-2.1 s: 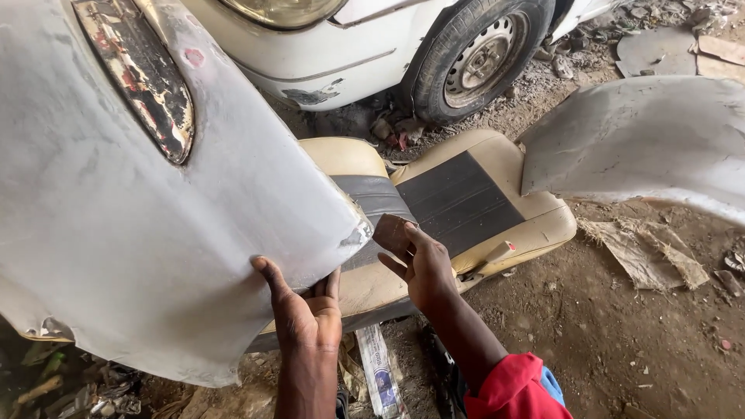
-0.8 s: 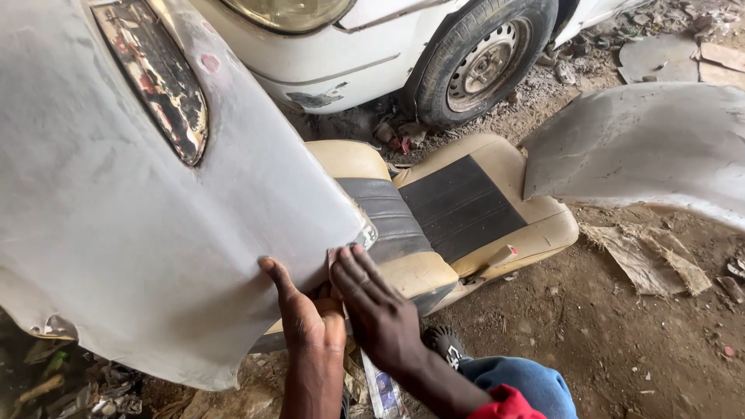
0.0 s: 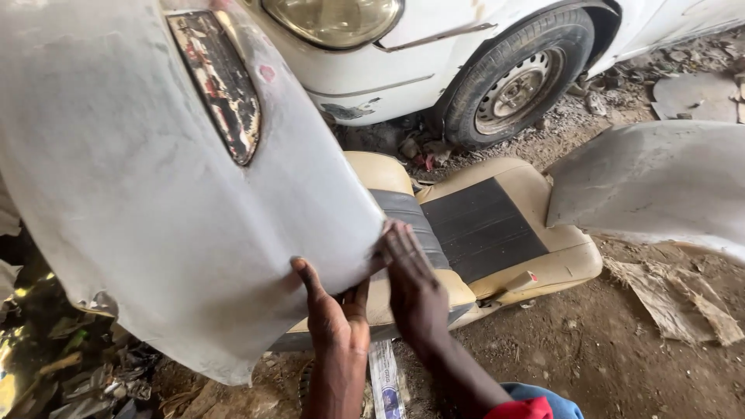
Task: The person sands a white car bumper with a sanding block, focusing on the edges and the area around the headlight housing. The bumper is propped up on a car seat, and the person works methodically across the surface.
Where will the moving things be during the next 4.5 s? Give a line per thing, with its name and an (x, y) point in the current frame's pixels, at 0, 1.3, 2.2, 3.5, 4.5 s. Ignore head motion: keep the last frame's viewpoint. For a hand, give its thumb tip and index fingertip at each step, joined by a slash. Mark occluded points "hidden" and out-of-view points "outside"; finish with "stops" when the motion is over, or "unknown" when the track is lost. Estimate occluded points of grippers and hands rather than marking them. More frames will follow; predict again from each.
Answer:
white car bumper: (198, 175) (201, 174) (203, 178) (205, 181) (209, 185)
brown sandpaper block: (385, 236) (367, 260) (383, 234) (377, 257) (367, 265)
left hand: (292, 265)/(312, 257) (284, 304)/(336, 257) (292, 263)/(317, 252) (298, 262)/(332, 260) (295, 265)/(330, 264)
right hand: (401, 264)/(390, 233) (386, 299)/(360, 265) (398, 269)/(378, 237) (395, 295)/(369, 267) (369, 307)/(362, 275)

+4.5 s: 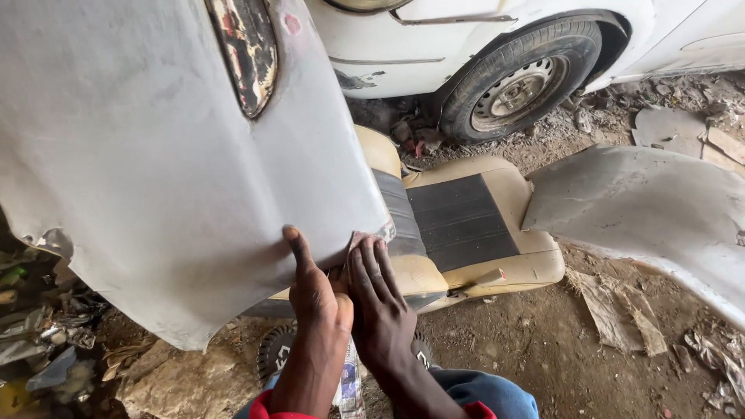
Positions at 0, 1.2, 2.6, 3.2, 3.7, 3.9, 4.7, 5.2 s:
white car bumper: (204, 132) (210, 133) (199, 128) (204, 128) (198, 126) (208, 130) (174, 131) (166, 135)
brown sandpaper block: (361, 243) (374, 228) (356, 250) (387, 222) (367, 242) (388, 214) (398, 240) (400, 236)
left hand: (288, 232)/(320, 237) (285, 236)/(313, 234) (284, 233)/(322, 233) (285, 234)/(304, 239) (281, 232)/(306, 231) (286, 235)/(303, 234) (270, 240)/(282, 229) (261, 242)/(276, 235)
right hand: (358, 285)/(355, 252) (381, 258)/(377, 228) (363, 291)/(349, 255) (393, 254)/(386, 225) (386, 289)/(361, 243) (388, 242)/(388, 214) (413, 234)/(399, 227) (420, 228)/(412, 226)

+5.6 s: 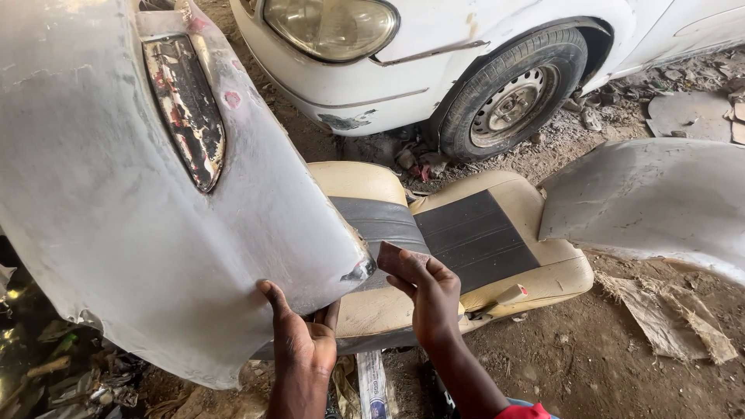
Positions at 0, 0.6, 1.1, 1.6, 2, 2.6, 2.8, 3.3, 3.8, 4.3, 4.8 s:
white car bumper: (165, 200) (186, 195) (186, 207) (168, 208) (164, 211) (167, 212) (164, 210) (162, 212) (157, 225) (153, 230) (151, 224)
brown sandpaper block: (395, 261) (359, 275) (364, 261) (355, 264) (346, 253) (342, 225) (354, 257) (336, 239) (324, 226) (321, 243) (336, 263)
left hand: (257, 286)/(283, 272) (275, 277)/(326, 261) (265, 291)/(292, 278) (256, 299)/(281, 280) (249, 301)/(277, 275) (262, 303)/(289, 281) (258, 302)/(286, 281) (254, 305)/(283, 280) (254, 312)/(285, 283) (245, 319)/(276, 293) (250, 298)/(275, 276)
right hand: (402, 256)/(397, 257) (349, 300)/(345, 277) (363, 282)/(365, 256) (359, 286)/(354, 261) (353, 271)/(346, 246) (349, 240)/(337, 221) (362, 285)/(356, 256) (347, 261)/(337, 234) (333, 248)/(322, 224) (337, 267)/(322, 240) (347, 290)/(338, 258)

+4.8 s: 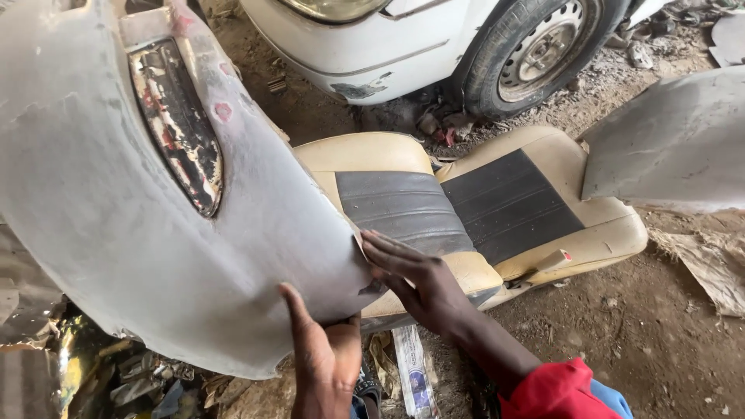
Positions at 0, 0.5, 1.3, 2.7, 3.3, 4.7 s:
brown sandpaper block: (361, 247) (354, 246) (362, 254) (347, 222) (381, 266) (380, 258)
left hand: (275, 289)/(301, 263) (286, 290)/(309, 272) (282, 290)/(309, 272) (288, 288)/(314, 270) (284, 287)/(305, 271) (290, 283)/(314, 269)
right hand: (375, 274)/(363, 242) (374, 273)/(357, 241) (377, 281)/(364, 250) (360, 250)/(348, 218) (394, 302)/(382, 270) (391, 288)/(380, 261)

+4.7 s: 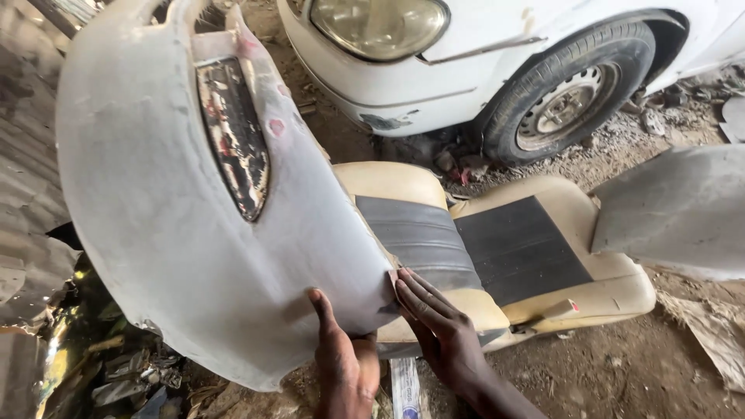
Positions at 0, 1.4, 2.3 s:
white car bumper: (209, 219) (222, 229) (220, 230)
brown sandpaper block: (395, 282) (359, 228) (350, 208)
left hand: (306, 295)/(327, 286) (322, 305)/(321, 303) (309, 306)/(331, 292)
right hand: (402, 313)/(395, 284) (371, 254)/(360, 222) (358, 233)/(348, 205)

